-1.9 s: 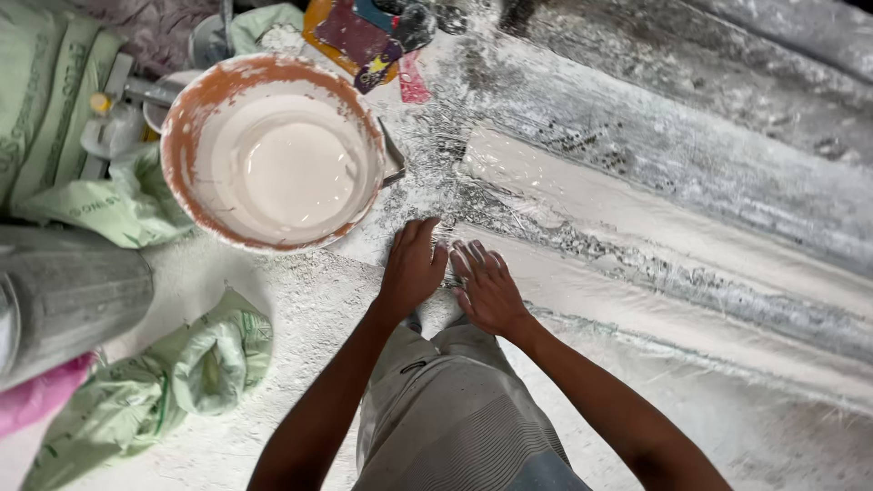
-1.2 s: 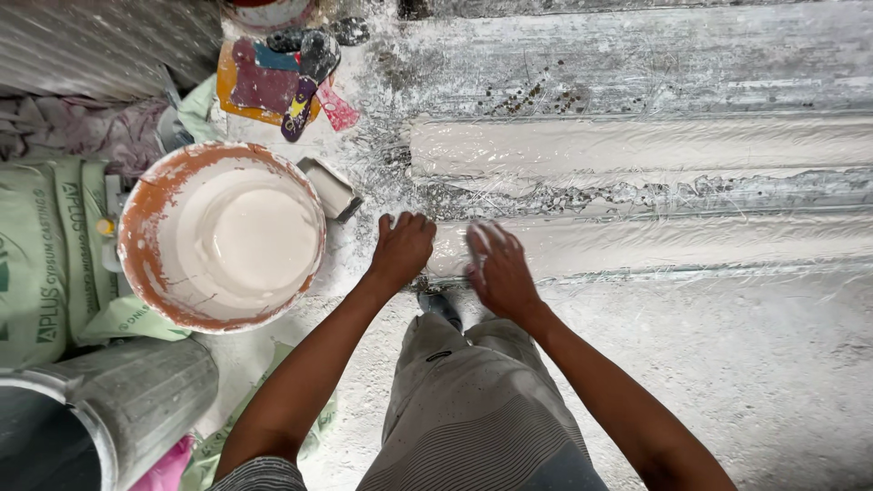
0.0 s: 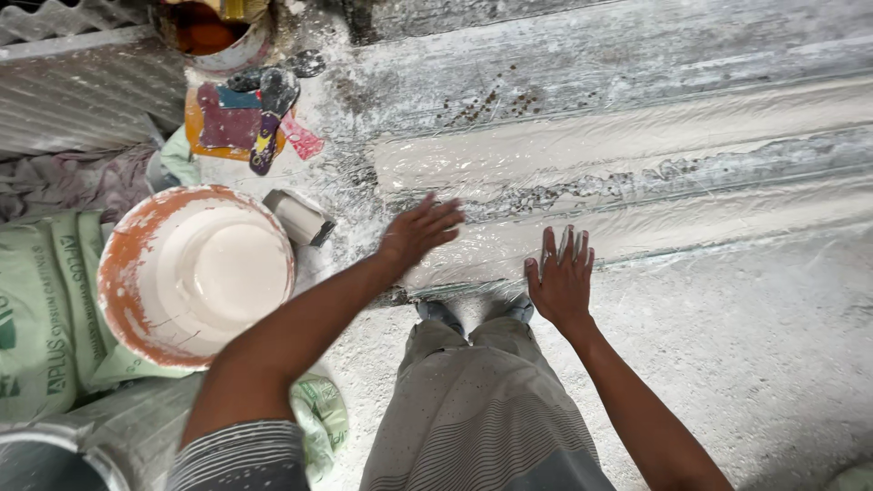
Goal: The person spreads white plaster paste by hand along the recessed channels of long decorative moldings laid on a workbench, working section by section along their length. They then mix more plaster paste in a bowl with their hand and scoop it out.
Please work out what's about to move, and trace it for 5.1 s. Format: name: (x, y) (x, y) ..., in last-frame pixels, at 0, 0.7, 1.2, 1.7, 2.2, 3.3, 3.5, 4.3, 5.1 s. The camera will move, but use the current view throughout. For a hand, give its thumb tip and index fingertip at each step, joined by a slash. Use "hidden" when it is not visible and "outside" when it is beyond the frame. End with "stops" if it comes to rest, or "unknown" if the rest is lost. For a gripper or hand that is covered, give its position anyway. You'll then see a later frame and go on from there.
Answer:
left hand: (416, 240)/(458, 232) (584, 218)/(612, 204) (711, 196)/(740, 182) (860, 173)/outside outside outside outside outside outside
right hand: (530, 261)/(551, 229) (618, 246)/(642, 223) (756, 227)/(779, 202) outside outside outside outside outside outside

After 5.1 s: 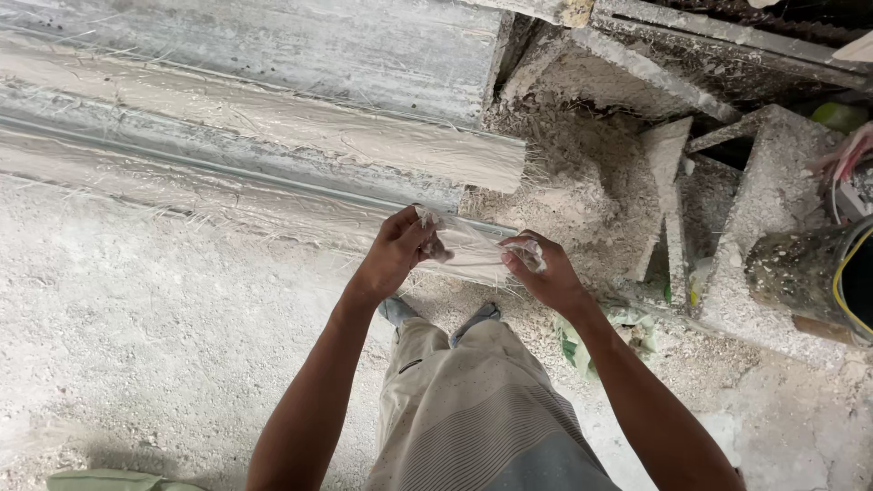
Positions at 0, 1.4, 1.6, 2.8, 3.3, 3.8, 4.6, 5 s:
left hand: (430, 220)/(439, 227) (337, 272)/(339, 252) (328, 269)/(326, 251) (403, 290)/(418, 259) (438, 257)/(435, 228) (475, 296)/(479, 258) (466, 266)/(470, 249) (420, 243)/(411, 239)
right hand: (503, 258)/(500, 248) (403, 275)/(433, 258) (404, 281)/(435, 265) (447, 272)/(480, 258) (459, 257)/(477, 236) (490, 234)/(487, 238) (513, 273)/(526, 248) (474, 270)/(470, 244)

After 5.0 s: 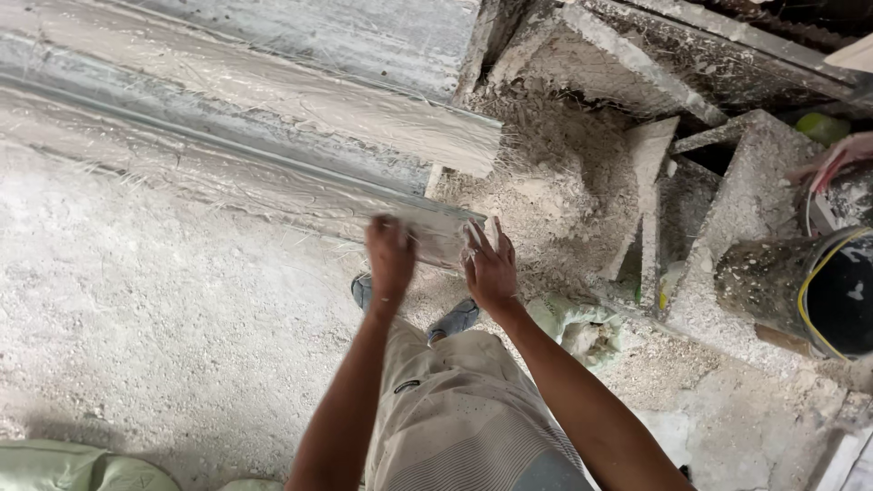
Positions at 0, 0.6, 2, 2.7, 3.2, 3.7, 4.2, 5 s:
left hand: (413, 225)/(403, 219) (455, 272)/(448, 244) (382, 273)/(359, 243) (288, 236)/(268, 215) (297, 238)/(279, 215) (237, 210)/(214, 193) (212, 205)/(182, 184) (176, 204)/(159, 181)
right hand: (471, 257)/(468, 229) (467, 246)/(466, 229) (367, 241)/(349, 206) (260, 193)/(233, 159) (283, 213)/(265, 167) (215, 185)/(180, 149) (211, 188)/(187, 149) (163, 178)/(132, 137)

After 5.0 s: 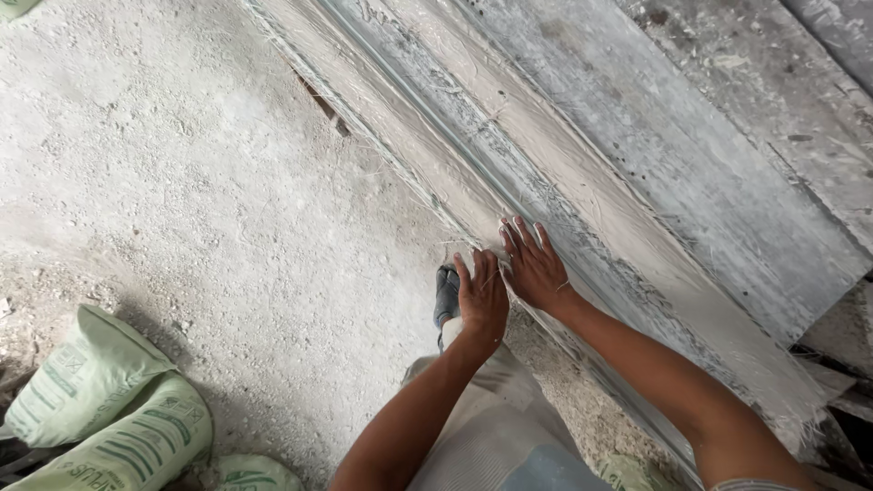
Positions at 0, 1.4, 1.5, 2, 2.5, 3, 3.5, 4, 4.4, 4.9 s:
left hand: (493, 291)/(488, 262) (281, 40)/(288, 36) (296, 59)/(301, 42) (295, 82)/(293, 58) outside outside outside outside outside outside
right hand: (504, 270)/(506, 229) (318, 50)/(320, 7) (336, 71)/(339, 29) (306, 55)/(302, 12) outside outside outside outside outside outside

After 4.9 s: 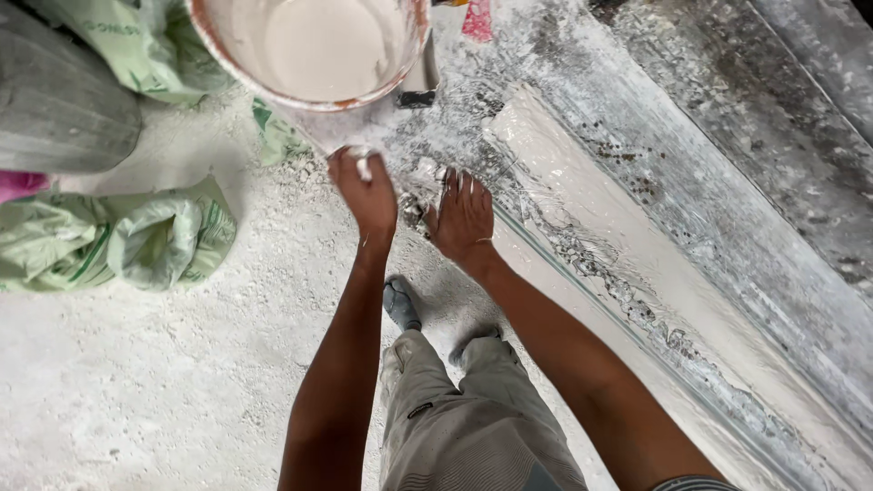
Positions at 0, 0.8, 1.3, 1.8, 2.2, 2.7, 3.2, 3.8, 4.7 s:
left hand: (376, 151)/(373, 144) (432, 330)/(417, 315) (590, 484)/(573, 467) outside outside outside outside outside outside
right hand: (429, 210)/(455, 169) (582, 348)/(608, 318) (694, 452)/(718, 420) outside outside outside outside outside (612, 372)/(620, 337)

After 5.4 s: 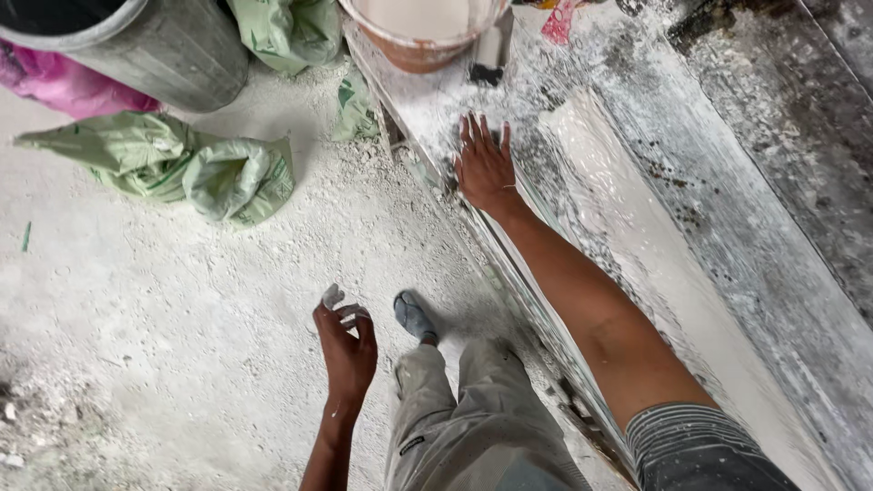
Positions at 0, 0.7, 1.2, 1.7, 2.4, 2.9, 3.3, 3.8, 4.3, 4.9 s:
left hand: (362, 317)/(337, 292) (477, 178)/(481, 142) (565, 127)/(581, 117) (545, 136)/(540, 140) (591, 198)/(608, 216) (693, 339)/(725, 351) (770, 446)/(798, 455) outside outside outside
right hand: (458, 158)/(467, 116) (665, 98)/(636, 103) (612, 189)/(610, 183) (561, 147)/(575, 137) (631, 295)/(670, 299) (668, 354)/(702, 361) (747, 471)/(782, 482) outside outside outside

